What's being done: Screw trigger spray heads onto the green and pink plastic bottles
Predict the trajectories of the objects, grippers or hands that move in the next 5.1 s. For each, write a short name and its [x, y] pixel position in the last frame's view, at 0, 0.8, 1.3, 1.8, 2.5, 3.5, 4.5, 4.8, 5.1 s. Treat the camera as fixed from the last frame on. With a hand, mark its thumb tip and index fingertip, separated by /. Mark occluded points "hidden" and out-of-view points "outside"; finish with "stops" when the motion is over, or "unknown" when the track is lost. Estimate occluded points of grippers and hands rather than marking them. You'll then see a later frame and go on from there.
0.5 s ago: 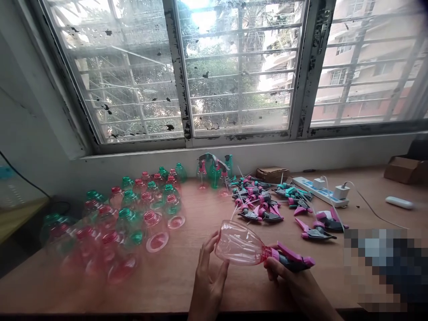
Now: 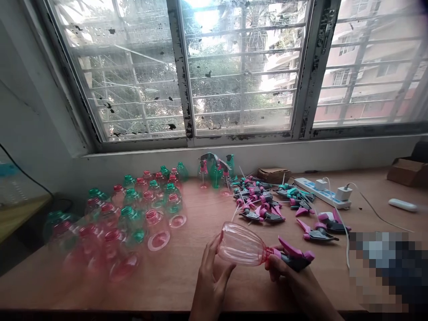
translucent pink plastic bottle: [242, 245] [233, 194] [225, 211] [222, 214] [223, 219] [214, 231] [217, 231] [219, 232] [220, 233]
pink and grey trigger spray head: [292, 256] [282, 205] [279, 223] [274, 227] [281, 232] [270, 238] [281, 233] [285, 227] [282, 225]
left hand: [232, 260]/[224, 235] [229, 206]/[218, 187] [210, 224]/[204, 207] [211, 230]/[201, 209] [201, 247]/[195, 211] [192, 224]/[204, 212] [206, 245]/[191, 207] [219, 259]/[188, 207] [219, 256]/[186, 209]
right hand: [271, 253]/[267, 254] [258, 202]/[259, 208] [255, 218]/[253, 223] [251, 219]/[248, 230] [258, 224]/[256, 223] [241, 237]/[246, 230] [250, 231]/[250, 224] [258, 225]/[253, 225] [258, 221]/[254, 221]

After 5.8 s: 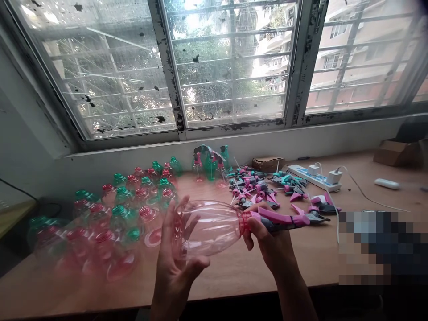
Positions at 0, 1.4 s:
left hand: [207, 251]/[177, 201] [213, 252]/[167, 201]

